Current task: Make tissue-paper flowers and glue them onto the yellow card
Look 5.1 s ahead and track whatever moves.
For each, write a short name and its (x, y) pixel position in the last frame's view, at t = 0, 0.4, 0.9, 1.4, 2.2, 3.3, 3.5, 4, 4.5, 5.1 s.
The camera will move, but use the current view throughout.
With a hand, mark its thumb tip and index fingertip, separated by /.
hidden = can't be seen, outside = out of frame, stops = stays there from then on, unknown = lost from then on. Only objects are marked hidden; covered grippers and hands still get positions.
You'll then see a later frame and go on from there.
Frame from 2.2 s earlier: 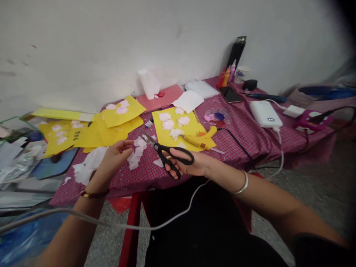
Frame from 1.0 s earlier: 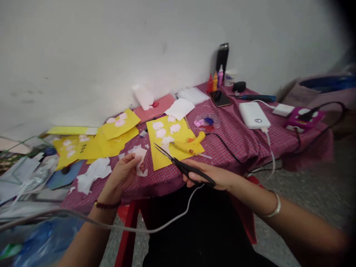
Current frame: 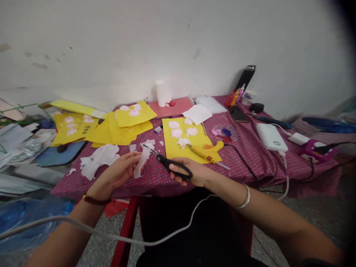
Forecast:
black-handled scissors: (165, 162) (166, 165) (163, 166) (164, 165) (168, 163) (170, 161) (168, 165) (166, 167) (166, 166) (174, 161)
white tissue paper strip: (141, 162) (125, 159) (129, 165) (129, 164) (124, 164) (131, 158) (132, 156) (134, 158) hidden hidden
left hand: (145, 158)/(143, 156) (134, 154)/(129, 158) (143, 155)/(138, 159) (142, 154)/(138, 158) (136, 159)/(132, 160) (138, 155)/(136, 156) (138, 155)/(137, 151) (145, 161)/(145, 153) (145, 162)/(147, 154) (146, 149)/(147, 140)
right hand: (167, 166)/(168, 168) (169, 169)/(169, 175) (163, 171)/(165, 175) (163, 173)/(164, 175) (167, 170)/(168, 174) (169, 167)/(171, 173) (168, 174)/(170, 176) (162, 177)/(166, 177) (161, 179)/(167, 177) (180, 149)/(175, 163)

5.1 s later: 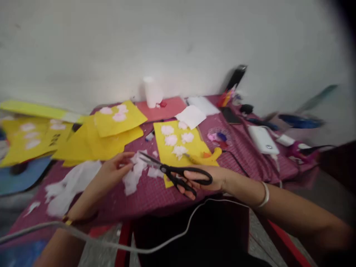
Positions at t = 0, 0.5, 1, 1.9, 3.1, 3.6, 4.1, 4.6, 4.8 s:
black-handled scissors: (170, 171) (192, 132) (193, 101) stops
yellow hot glue gun: (206, 159) (206, 159) (206, 159) (203, 161) (201, 164) (202, 167) (201, 168) stops
left hand: (137, 167)/(137, 154) (134, 143)/(130, 149) (136, 159)/(131, 164) (164, 155)/(163, 158) (181, 175)/(184, 170) (181, 175)/(184, 170) (181, 175)/(184, 169) (191, 177)/(193, 170) (191, 178)/(192, 171)
right hand: (183, 173)/(175, 185) (199, 125)/(193, 128) (201, 107)/(197, 101) (219, 161)/(205, 155) (208, 160)/(201, 159) (209, 163)/(202, 161) stops

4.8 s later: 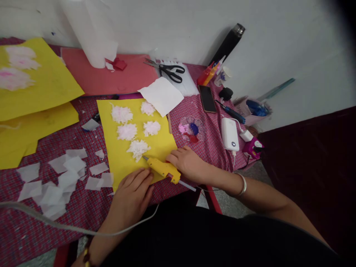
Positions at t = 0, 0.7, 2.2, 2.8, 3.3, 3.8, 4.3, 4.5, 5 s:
right hand: (171, 164)/(169, 162) (169, 165)/(166, 162) (167, 175)/(169, 166) (167, 171)/(166, 164) (168, 172)/(170, 168) (168, 172)/(171, 168) (166, 173)/(172, 168) (165, 174)/(172, 169) (168, 170)/(172, 168)

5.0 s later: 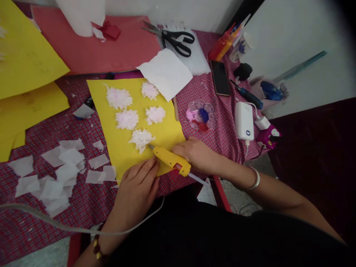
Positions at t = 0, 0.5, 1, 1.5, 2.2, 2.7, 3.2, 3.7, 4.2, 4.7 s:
yellow hot glue gun: (172, 159) (171, 160) (170, 158) (167, 161) (168, 160) (169, 159) (170, 159) (178, 173) (285, 98) (257, 113)
left hand: (155, 177)/(160, 163) (156, 177)/(160, 163) (156, 176)/(160, 164) (155, 176)/(160, 164) (155, 176)/(159, 163) (156, 176)/(160, 164) (156, 176)/(160, 164) (154, 177)/(158, 166) (149, 174)/(153, 167) (152, 176)/(157, 171)
right hand: (174, 162)/(178, 160) (173, 162)/(176, 160) (172, 161)/(175, 157) (172, 160)/(173, 158) (171, 161)/(173, 158) (173, 159)/(176, 156) (174, 160)/(177, 157) (182, 170)/(184, 168) (269, 111)/(275, 106) (250, 106)/(251, 101)

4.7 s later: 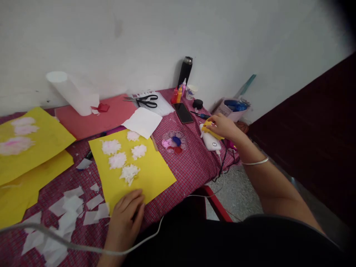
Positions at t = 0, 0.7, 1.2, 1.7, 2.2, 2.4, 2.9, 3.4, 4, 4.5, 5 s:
thin wooden stick: (154, 143) (151, 140) (142, 146) (147, 147) (143, 156) (142, 155) (146, 149) (151, 146) (147, 155) (152, 152) (149, 153)
small tissue paper square: hidden hidden (76, 170) (97, 160) (119, 165) (118, 165) (120, 158) (129, 158) (137, 173) stops
left hand: (142, 203)/(145, 197) (144, 205)/(149, 197) (73, 177)/(75, 173) (100, 161)/(97, 165) (118, 164)/(116, 166) (116, 165)/(115, 167) (119, 158)/(117, 164) unknown
right hand: (205, 127)/(206, 123) (154, 140)/(153, 140) (141, 143)/(139, 147) (147, 145)/(142, 147) (141, 158)/(132, 160) (141, 157)/(133, 160) (149, 146)/(144, 149) (146, 143)/(144, 147) (141, 160)/(141, 166) (143, 157)/(142, 164) (145, 151)/(144, 156)

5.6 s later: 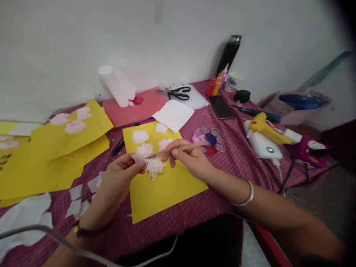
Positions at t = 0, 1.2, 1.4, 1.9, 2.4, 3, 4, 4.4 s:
thin wooden stick: (178, 150) (170, 152) (175, 150) (178, 150) (175, 159) (179, 149) (180, 159) (177, 159)
small tissue paper square: (139, 159) (142, 160) (155, 161) (164, 172) (161, 170) (159, 173) hidden hidden
left hand: (149, 163)/(144, 163) (145, 162)/(142, 161) (152, 168)/(156, 165) (148, 161)/(150, 160) (148, 163)/(150, 165) (139, 163)/(141, 163) (147, 170)/(144, 167) (151, 170)/(148, 166)
right hand: (171, 150)/(166, 152) (169, 147)/(162, 152) (170, 144)/(163, 149) (167, 156)/(169, 163) (163, 165)/(164, 173) (173, 145)/(173, 153) (166, 162)/(162, 164) (164, 163)/(160, 165)

